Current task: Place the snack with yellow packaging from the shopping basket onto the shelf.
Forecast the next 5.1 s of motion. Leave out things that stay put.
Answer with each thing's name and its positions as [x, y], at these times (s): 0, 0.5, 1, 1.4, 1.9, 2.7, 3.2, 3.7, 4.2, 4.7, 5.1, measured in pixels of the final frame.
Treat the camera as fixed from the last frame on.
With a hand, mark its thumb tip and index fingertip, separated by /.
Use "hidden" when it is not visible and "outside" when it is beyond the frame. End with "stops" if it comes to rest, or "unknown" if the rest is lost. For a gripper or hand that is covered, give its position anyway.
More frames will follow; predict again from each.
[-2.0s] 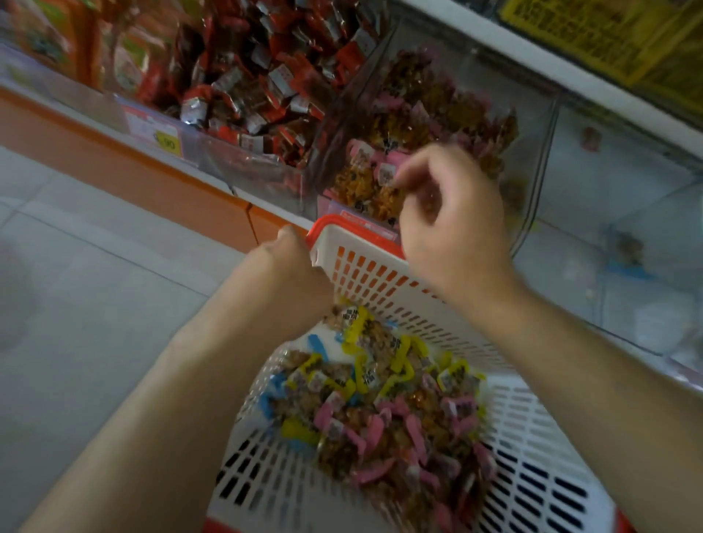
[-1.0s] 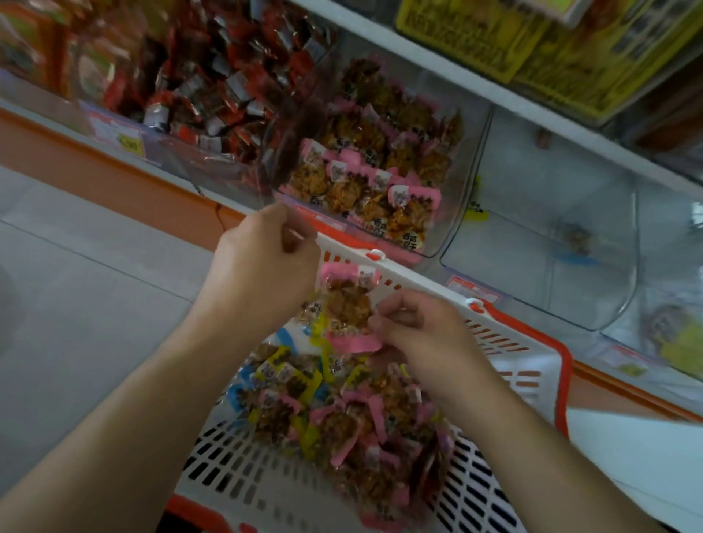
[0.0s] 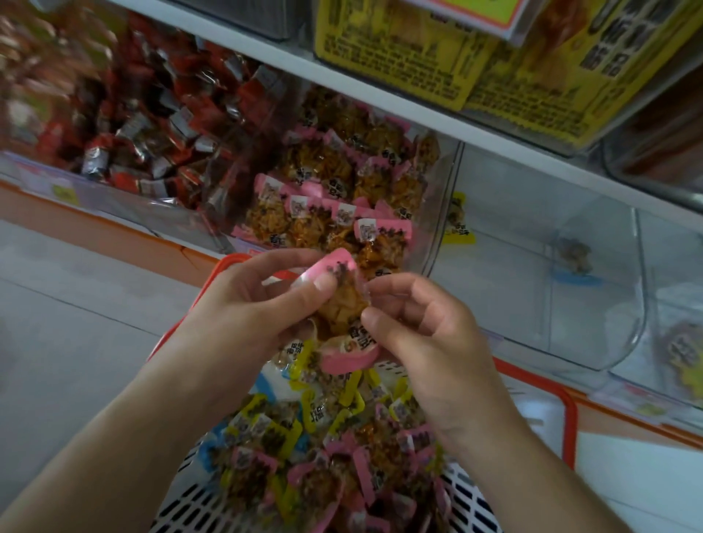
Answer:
pink-edged snack packet: [342, 309] [333, 304] [357, 107] [355, 113] hidden hidden hidden hidden hidden hidden hidden
pink-edged snack packet: hidden hidden hidden hidden [214, 475] [233, 479] [305, 376] [355, 319] [378, 307] [364, 279] [348, 272]
left hand: [341, 290]/[331, 268] [325, 268]/[339, 272] [233, 268]/[227, 238] [234, 274]/[226, 241] [214, 276]/[221, 238] [211, 337]/[209, 303] [272, 290]/[278, 312] [341, 324]/[347, 289] [344, 323]/[358, 300] [334, 301]/[343, 269] [339, 298]/[347, 252]
right hand: [366, 314]/[367, 289] [337, 327]/[353, 273] [353, 111]/[356, 107] [351, 119]/[367, 100] [350, 203]/[355, 171] [257, 487]/[245, 468] [311, 382]/[331, 351] [382, 324]/[367, 283] [373, 325]/[391, 271] [388, 317]/[366, 311] [359, 307]/[370, 257]

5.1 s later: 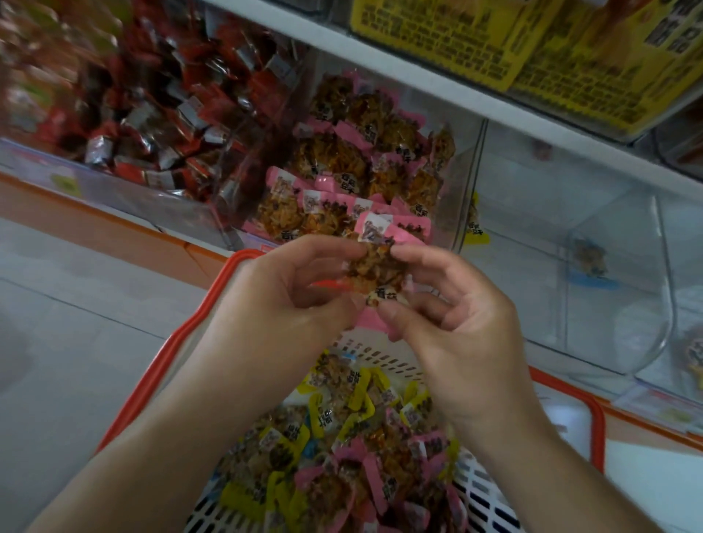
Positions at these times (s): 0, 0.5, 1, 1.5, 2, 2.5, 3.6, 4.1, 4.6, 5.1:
pink-edged snack packet: [380, 269] [392, 115] [383, 127] hidden hidden hidden hidden hidden hidden hidden
pink-edged snack packet: hidden hidden hidden [310, 492] [314, 514] [303, 469] [410, 289] [417, 182] [421, 117] hidden
left hand: [361, 299]/[370, 250] [267, 274]/[276, 226] [257, 279]/[265, 236] [246, 278]/[261, 231] [201, 353]/[205, 323] [245, 302]/[255, 282] [364, 301]/[362, 251] unknown
right hand: [380, 309]/[394, 256] [406, 125]/[410, 107] [384, 125]/[393, 106] [376, 204]/[377, 174] outside/[314, 463] [308, 445]/[321, 477] [441, 300]/[440, 294] [454, 332]/[470, 300] [447, 326]/[464, 297] [459, 335]/[473, 302]

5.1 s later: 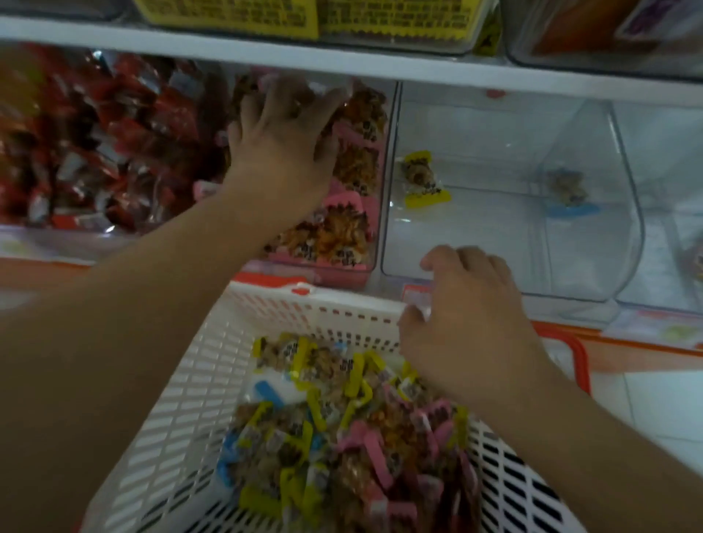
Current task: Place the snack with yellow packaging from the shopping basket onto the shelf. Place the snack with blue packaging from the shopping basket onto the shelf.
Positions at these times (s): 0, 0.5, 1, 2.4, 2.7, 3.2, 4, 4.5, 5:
pink-edged snack packet: hidden [386, 458] [331, 455] [219, 163] [227, 158] stops
pink-edged snack packet: hidden hidden hidden hidden hidden hidden [341, 478] [275, 397] [273, 326]
left hand: [330, 137]/[341, 83] [157, 433]/[130, 341] [209, 438]/[211, 422] [196, 369]/[128, 314] [188, 361]/[121, 307] [173, 370]/[149, 334] [190, 382]/[157, 342] [237, 339]/[250, 370] [281, 364]/[267, 306]
right hand: [409, 308]/[421, 270] [400, 485]/[374, 443] [318, 512]/[296, 414] [226, 157]/[226, 120] [226, 160]/[228, 129] [254, 320]/[245, 318] [341, 500]/[334, 460] [315, 419]/[280, 356] [347, 334]/[295, 303]

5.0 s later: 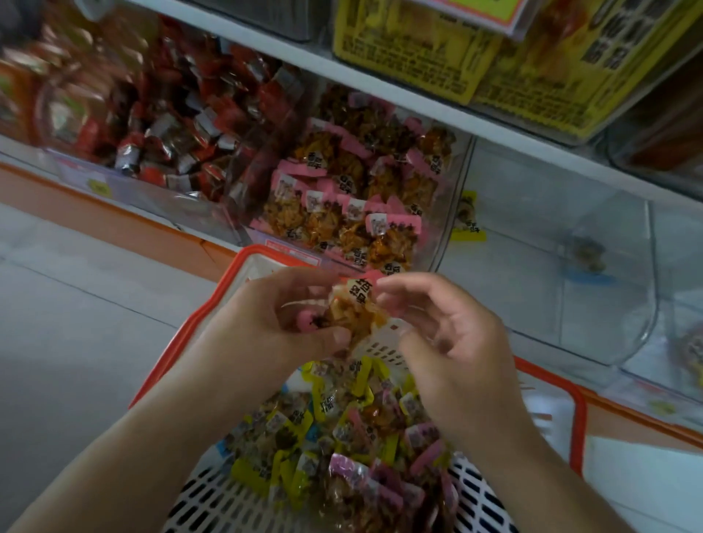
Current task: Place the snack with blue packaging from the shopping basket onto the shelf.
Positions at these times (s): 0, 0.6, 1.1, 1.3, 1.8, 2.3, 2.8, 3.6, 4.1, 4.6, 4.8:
pink-edged snack packet: [349, 307] [364, 333] [353, 317] [356, 301] [358, 150] [348, 159] [355, 154] stops
pink-edged snack packet: hidden hidden hidden hidden hidden hidden hidden [365, 420] [329, 365] [353, 310] [363, 312]
left hand: [348, 339]/[345, 288] [342, 295]/[339, 295] [327, 317]/[336, 296] [319, 299]/[332, 281] [255, 271]/[265, 256] [246, 272]/[260, 257] [223, 264]/[240, 244] [235, 338]/[207, 299] [343, 366]/[338, 351] [317, 278]/[344, 303] [327, 279]/[352, 302]
right hand: [405, 329]/[380, 293] [387, 326]/[393, 310] [358, 334]/[358, 275] [365, 326]/[369, 268] [355, 163]/[363, 127] [339, 174]/[350, 138] [375, 247]/[373, 221] [343, 432]/[364, 393] [349, 387]/[330, 359] [379, 325]/[389, 303] [394, 324]/[400, 296]

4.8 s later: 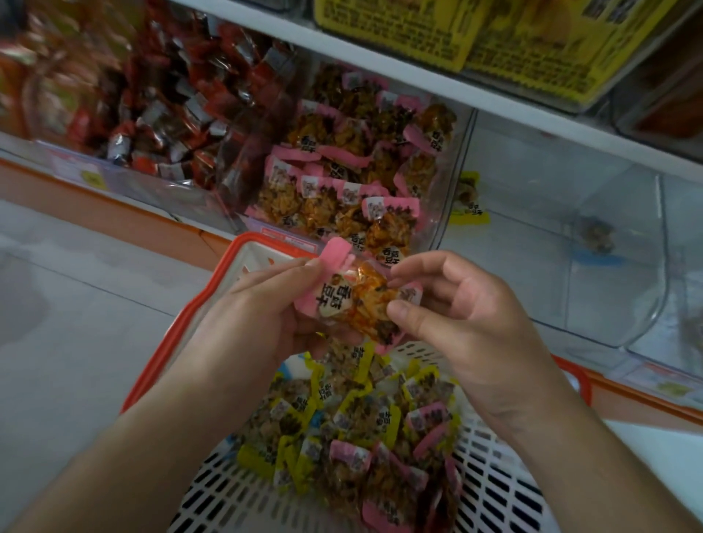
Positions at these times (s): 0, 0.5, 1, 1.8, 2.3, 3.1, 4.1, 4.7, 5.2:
pink-edged snack packet: [358, 298] [380, 320] [385, 210] [395, 152] [393, 158] [393, 158] [393, 158] hidden hidden
pink-edged snack packet: [428, 429] [428, 429] [428, 429] [428, 429] [428, 429] [385, 396] [392, 320] [413, 150] [429, 169]
left hand: [320, 265]/[347, 288] [371, 340]/[367, 279] [375, 232]/[381, 173] [380, 163]/[394, 115] [246, 302]/[262, 234] [267, 347]/[269, 303] [374, 363]/[389, 266] [422, 175]/[429, 123] [425, 185]/[430, 146]
right hand: [390, 310]/[396, 281] [386, 303]/[395, 281] [450, 259]/[452, 254] [446, 279]/[449, 269] [439, 348]/[410, 349] [393, 379]/[399, 384] [412, 277]/[411, 283] [457, 284]/[466, 265] [461, 282]/[469, 257]

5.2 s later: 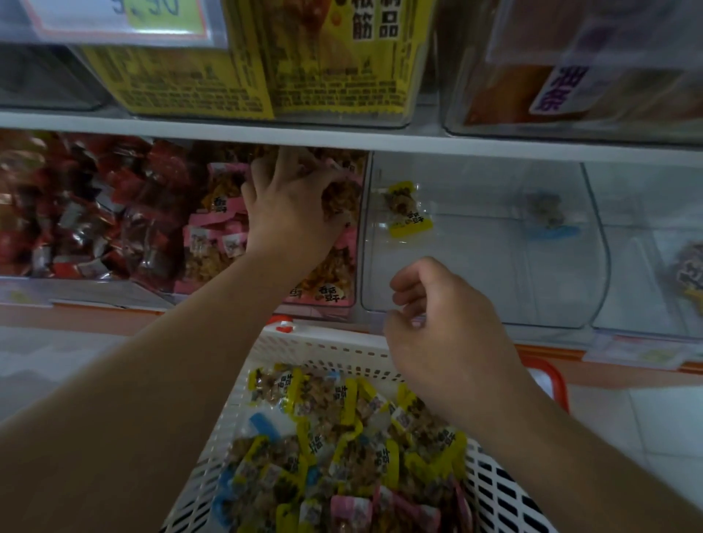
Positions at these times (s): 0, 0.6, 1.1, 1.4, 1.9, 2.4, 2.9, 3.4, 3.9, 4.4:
pink-edged snack packet: hidden outside outside outside outside [280, 334] [288, 288] [200, 253] [206, 250] [206, 250]
left hand: [344, 214]/[338, 175] [285, 242]/[298, 204] [125, 513]/[121, 402] [136, 524]/[109, 407] [299, 441]/[308, 445] [273, 359]/[278, 341] [209, 337]/[204, 317] [175, 385]/[155, 368] [158, 384]/[139, 374] [160, 413]/[143, 386]
right hand: [388, 308]/[390, 279] [394, 310]/[387, 298] outside outside [317, 448]/[334, 468] [321, 297]/[323, 308] [308, 290]/[314, 256] [202, 249]/[226, 198] [218, 260]/[209, 246] outside/[346, 505]

